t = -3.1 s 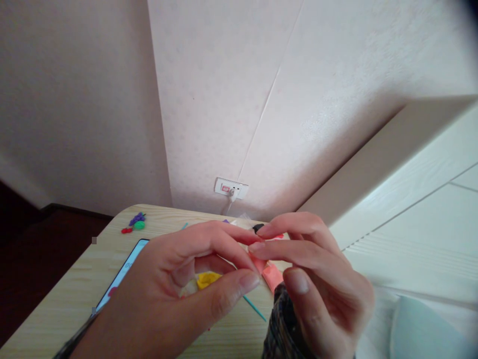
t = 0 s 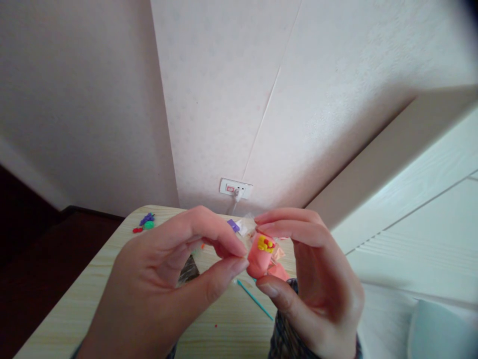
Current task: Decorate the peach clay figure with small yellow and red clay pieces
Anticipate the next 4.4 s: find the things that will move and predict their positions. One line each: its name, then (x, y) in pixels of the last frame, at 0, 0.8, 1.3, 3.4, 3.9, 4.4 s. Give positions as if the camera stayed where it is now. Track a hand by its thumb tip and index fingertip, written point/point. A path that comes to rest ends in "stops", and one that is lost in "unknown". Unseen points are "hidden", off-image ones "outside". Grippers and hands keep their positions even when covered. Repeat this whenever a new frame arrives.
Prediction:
peach clay figure: (261, 255) (258, 256) (259, 255) (190, 233) (204, 236) (218, 238)
left hand: (243, 256)/(244, 265) (241, 249)/(236, 265) (235, 249)/(233, 266) unknown
right hand: (257, 281)/(261, 238) (252, 281)/(260, 239) (255, 278)/(264, 242) (191, 245)/(192, 223) (202, 249)/(203, 224) (215, 252)/(217, 226)

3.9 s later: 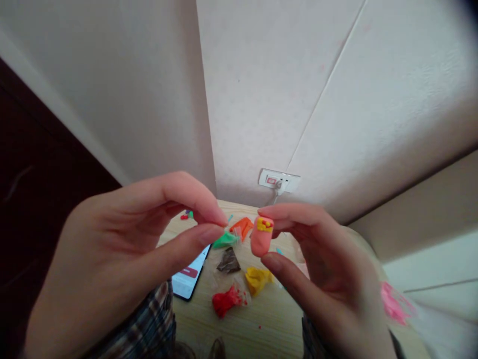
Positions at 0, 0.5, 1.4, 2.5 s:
peach clay figure: (261, 236) (297, 249) (323, 259) (308, 260)
right hand: (259, 253)/(260, 221) (288, 267)/(300, 231) unknown

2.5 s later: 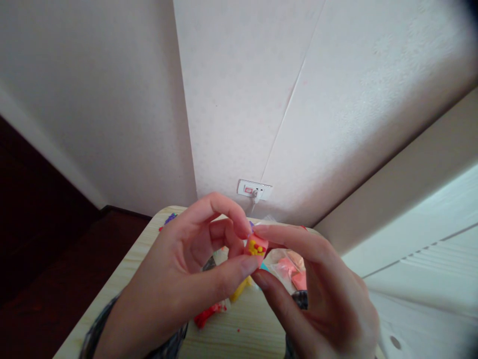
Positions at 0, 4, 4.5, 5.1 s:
peach clay figure: (255, 251) (254, 305) (248, 309) (248, 309)
black phone cable: hidden hidden (144, 315) outside
right hand: (256, 272)/(251, 247) (260, 315)/(258, 294) (151, 330)/(130, 327) (148, 333)/(142, 338)

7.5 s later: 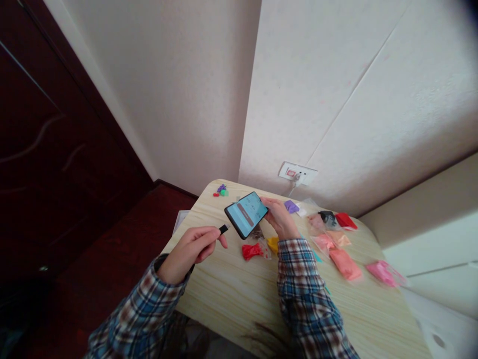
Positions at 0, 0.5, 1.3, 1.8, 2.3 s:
smartphone: (246, 214) (251, 217) (261, 218) (263, 219) hidden
black phone cable: (223, 230) (232, 231) (237, 237) stops
left hand: (222, 230)/(225, 248) (231, 231)/(234, 249) (237, 237)/(235, 252) (240, 240)/(235, 255) (240, 242)/(234, 255)
right hand: (258, 200)/(257, 205) (263, 203)/(262, 206) (284, 199)/(276, 203) (293, 199)/(283, 203) unknown

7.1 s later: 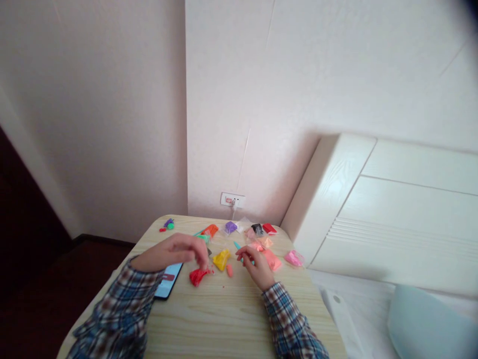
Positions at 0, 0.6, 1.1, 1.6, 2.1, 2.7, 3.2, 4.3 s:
peach clay figure: (229, 270) (230, 272) (236, 264) (235, 259) (236, 262) (231, 275) stops
smartphone: (168, 279) (168, 279) (170, 271) (155, 269) stops
bag of yellow clay: (221, 259) (221, 259) (221, 259) (221, 259) (225, 258) (219, 255) (219, 253) (213, 253)
left hand: (205, 248)/(203, 253) (211, 258)/(214, 254) (164, 297)/(162, 255) (192, 270)/(186, 232) (227, 264)/(229, 245) (222, 258)/(222, 250) (221, 253)/(219, 249) (219, 252)/(217, 250)
right hand: (243, 255)/(237, 257) (230, 274)/(229, 265) (236, 269)/(235, 261) (234, 265)/(235, 254) (234, 266)/(234, 258) (230, 282)/(229, 269) (236, 257)/(233, 254) (226, 251)/(224, 250)

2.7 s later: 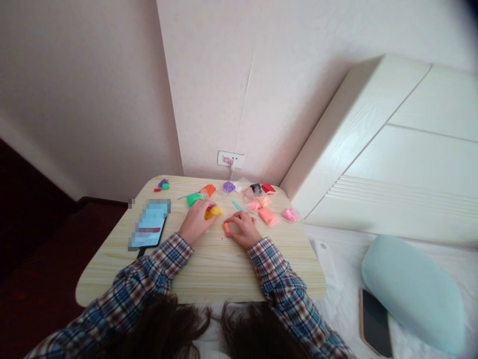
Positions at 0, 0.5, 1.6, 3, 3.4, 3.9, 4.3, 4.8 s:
right hand: (227, 234)/(225, 224) (232, 213)/(229, 210) (221, 208)/(219, 207) (221, 208)/(222, 212) (221, 208)/(223, 214) (222, 207)/(221, 211) (223, 207)/(222, 209) (219, 210)/(219, 213)

